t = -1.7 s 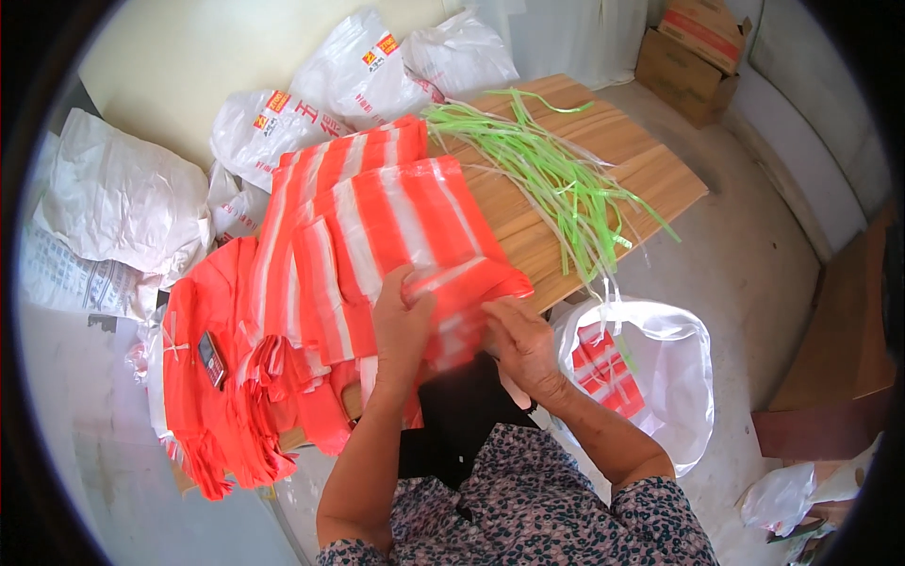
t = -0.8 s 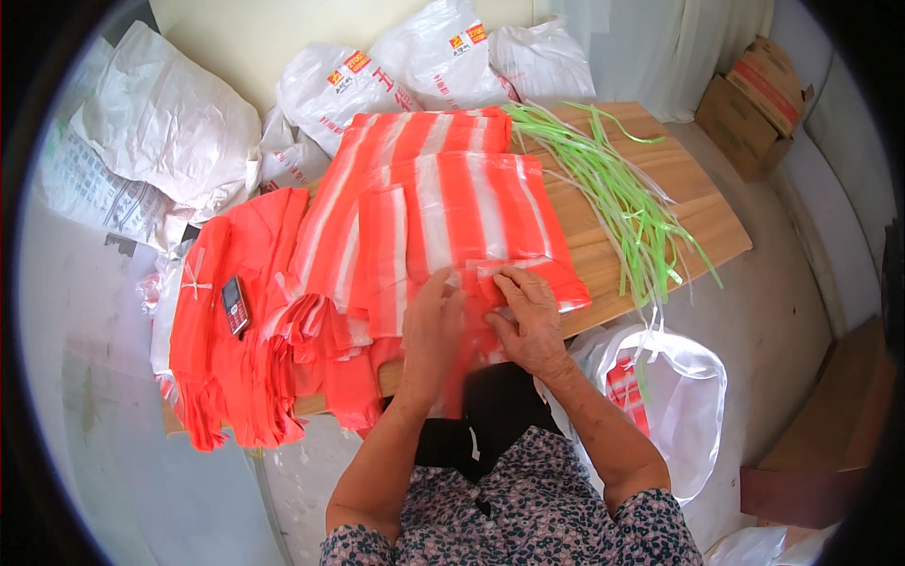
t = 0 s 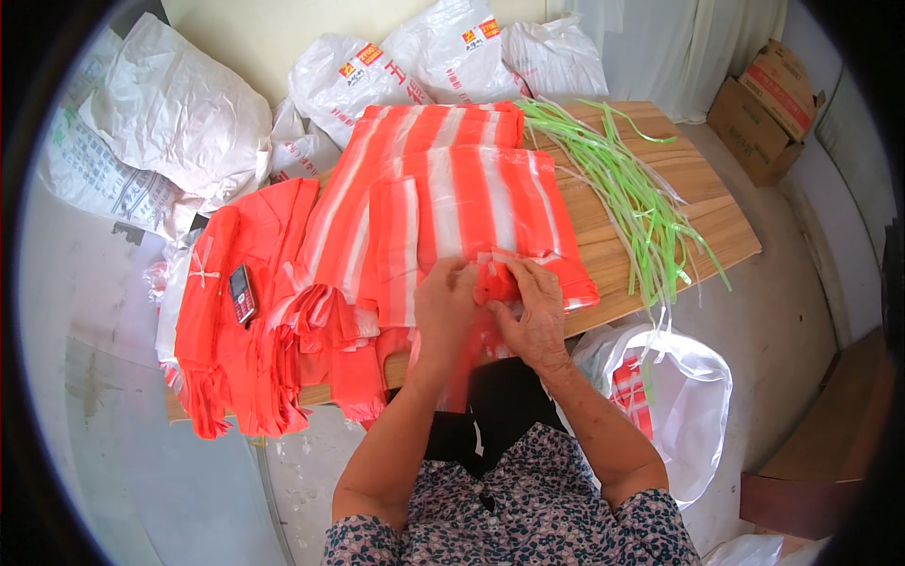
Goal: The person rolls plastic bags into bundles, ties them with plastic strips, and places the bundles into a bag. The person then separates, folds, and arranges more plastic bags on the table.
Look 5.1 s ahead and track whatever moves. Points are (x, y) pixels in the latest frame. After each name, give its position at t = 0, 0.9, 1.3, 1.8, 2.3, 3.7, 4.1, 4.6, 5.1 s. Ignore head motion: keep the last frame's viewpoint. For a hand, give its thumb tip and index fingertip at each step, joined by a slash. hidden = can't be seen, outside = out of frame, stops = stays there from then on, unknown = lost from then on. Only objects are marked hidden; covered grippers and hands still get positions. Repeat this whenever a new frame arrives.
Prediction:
left hand: (468, 268)/(464, 265) (481, 291)/(472, 267) (477, 287)/(465, 264) (498, 330)/(499, 287) (510, 328)/(499, 283) (482, 345)/(489, 306) (464, 325)/(462, 295) (461, 330)/(460, 294) (458, 326)/(459, 282)
right hand: (495, 304)/(512, 261) (507, 299)/(506, 274) (500, 312)/(501, 281) (508, 307)/(501, 282) (437, 226)/(421, 197) (507, 283)/(487, 273) (508, 288)/(486, 276) (518, 325)/(499, 292) (514, 313)/(495, 278)

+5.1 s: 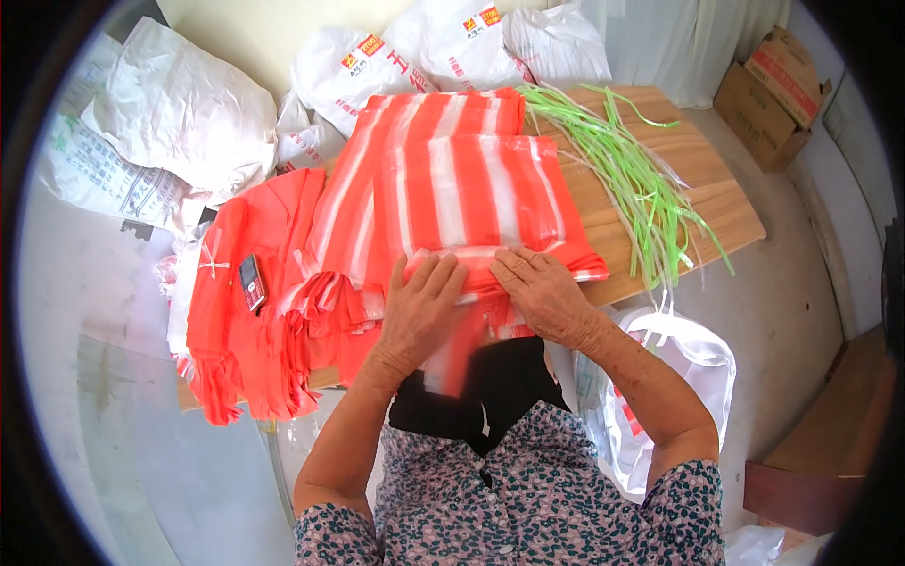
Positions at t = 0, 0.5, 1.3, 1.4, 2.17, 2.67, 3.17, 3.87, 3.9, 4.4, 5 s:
red and white striped plastic bag bundle: (478, 224) (474, 215) (467, 231) (467, 230) (472, 229) (472, 239) (480, 251) (484, 255) (485, 256) (481, 260) (488, 246)
left hand: (461, 309)/(461, 266) (455, 280)/(466, 260) (410, 256)/(406, 232) (407, 253)/(394, 226) (400, 235)/(388, 227) (389, 244)/(386, 237) (454, 300)/(456, 256) (429, 292)/(445, 274) (428, 293)/(442, 275) (402, 293)/(414, 279) (396, 251)/(397, 249)
right hand: (516, 295)/(497, 261) (522, 280)/(497, 253) (513, 240)/(503, 229) (508, 242)/(501, 231) (517, 286)/(510, 243) (519, 277)/(499, 245) (533, 286)/(509, 260) (537, 294)/(524, 265) (543, 294)/(530, 266) (574, 295)/(562, 272) (578, 241)/(577, 235)

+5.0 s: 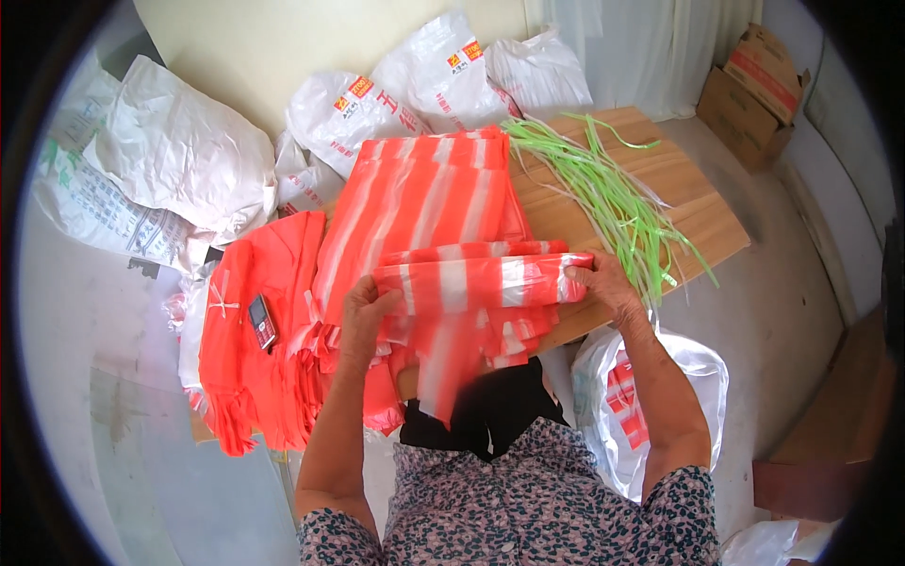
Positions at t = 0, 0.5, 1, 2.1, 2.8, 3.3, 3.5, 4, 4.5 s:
red and white striped plastic bag bundle: (481, 280) (478, 288) (475, 298) (478, 365) (535, 369) (527, 369) (510, 346) (514, 348) (495, 346)
left hand: (396, 290)/(397, 287) (386, 273)/(378, 290) (468, 333)/(471, 331) (467, 365)/(463, 343) (487, 281)/(485, 275) (480, 283)/(471, 266) (453, 234)/(453, 225) (507, 322)/(502, 302) (498, 349)/(497, 330)
right hand: (565, 269)/(565, 262) (558, 264)/(572, 272) (567, 276)/(577, 287) (513, 411)/(517, 363) (557, 402)/(554, 374) (559, 400)/(558, 394) (541, 375)/(535, 374) (536, 379)/(530, 377) (521, 373)/(525, 371)

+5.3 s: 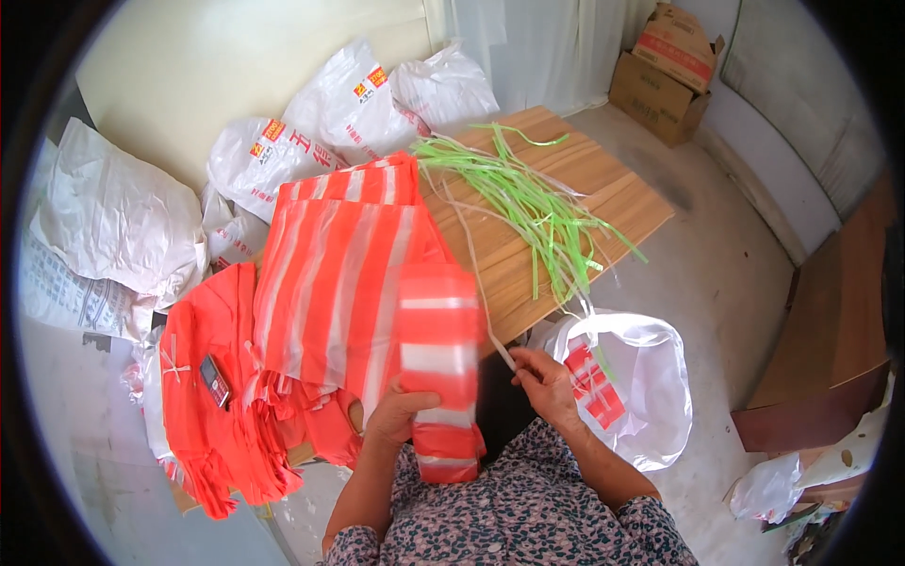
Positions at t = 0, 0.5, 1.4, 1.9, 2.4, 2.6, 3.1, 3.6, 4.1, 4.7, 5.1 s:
red and white striped plastic bag bundle: (440, 375) (516, 364) (504, 420) (508, 417) (504, 414) (504, 415) (505, 423) (508, 417) stops
whitish plastic tie strip: (484, 304) (487, 315) (493, 379) (545, 447) (538, 455) (530, 452) (493, 382) (491, 381) (471, 389) (477, 419) (496, 404)
left hand: (433, 395)/(433, 361) (500, 401)/(514, 356) (501, 440)/(510, 412) (503, 432)/(504, 389) (486, 410)/(487, 379) (484, 407)/(495, 387) (512, 421)/(515, 416) (508, 403)/(512, 405) (502, 400)/(507, 400) (501, 401)/(494, 404) (479, 397)/(473, 392)
right hand: (518, 371)/(512, 357) (552, 410)/(544, 389) (607, 461)/(607, 457) (601, 493)/(606, 486) (572, 514)/(578, 502) (548, 487)/(548, 467) (464, 348)/(457, 328) (531, 391)/(526, 382) (520, 442)/(521, 434) (502, 413)/(491, 388) (520, 420)/(520, 412)

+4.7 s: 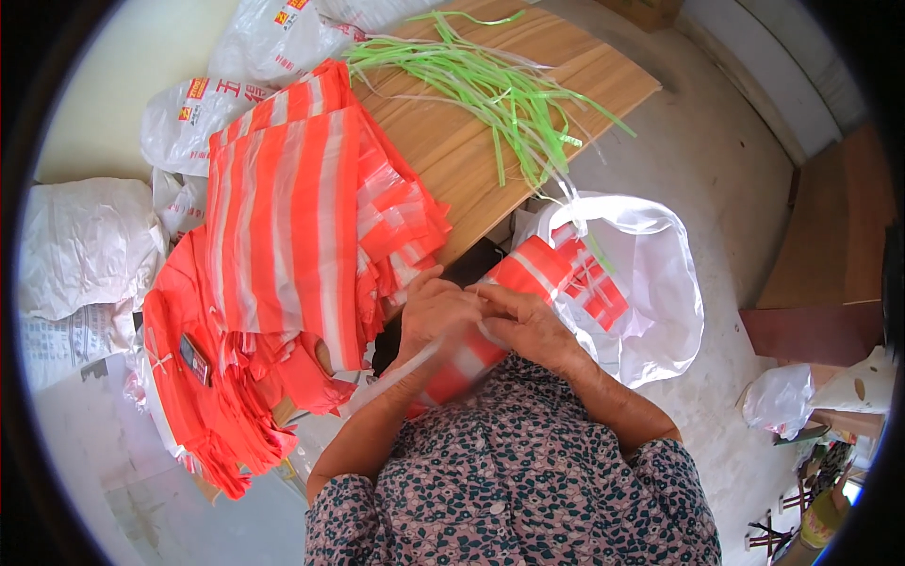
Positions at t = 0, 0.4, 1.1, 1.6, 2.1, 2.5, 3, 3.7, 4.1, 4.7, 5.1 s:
whitish plastic tie strip: (455, 337) (475, 315) (490, 318) (498, 320) (492, 312) (496, 323) (494, 323) (490, 315) (492, 344) (487, 332) (491, 326)
left hand: (478, 312)/(472, 317) (455, 309)/(447, 305) (474, 300)/(486, 306) (479, 322)/(490, 309) (494, 335)/(495, 319) (482, 319)/(490, 319) (484, 331)/(483, 319) (482, 320)/(483, 307) stops
right hand: (484, 325)/(468, 297) (505, 332)/(504, 323) (527, 350)/(525, 342) (531, 342)/(533, 337) (501, 311)/(494, 294) (505, 336)/(506, 330) (507, 337)/(505, 326) (497, 322)/(498, 313) (500, 324)/(500, 318) (493, 320)/(493, 310) (499, 313)/(501, 306)

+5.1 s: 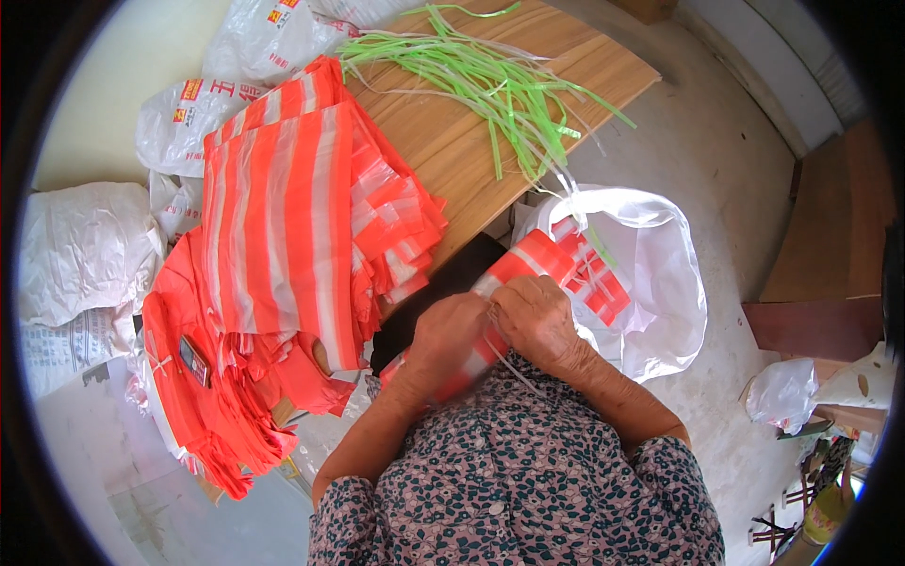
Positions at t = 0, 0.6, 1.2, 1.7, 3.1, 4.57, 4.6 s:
red and white striped plastic bag bundle: (486, 313) (485, 313) (484, 314) (485, 315) (515, 330) (484, 334) (484, 334)
whitish plastic tie strip: (491, 323) (492, 313) (491, 313) (491, 310) (509, 339) (496, 329) (496, 329)
left hand: (481, 317)/(484, 305) (483, 322)/(479, 316) (477, 330)/(467, 329) (468, 337)/(461, 336) (458, 413)/(447, 359) (461, 352)/(446, 333) (462, 352)/(446, 333)
right hand: (499, 310)/(501, 302) (504, 307)/(504, 294) (506, 306)/(504, 295) (521, 289)/(513, 285) (593, 288)/(591, 270) (526, 320)/(526, 307) (526, 321)/(525, 308)

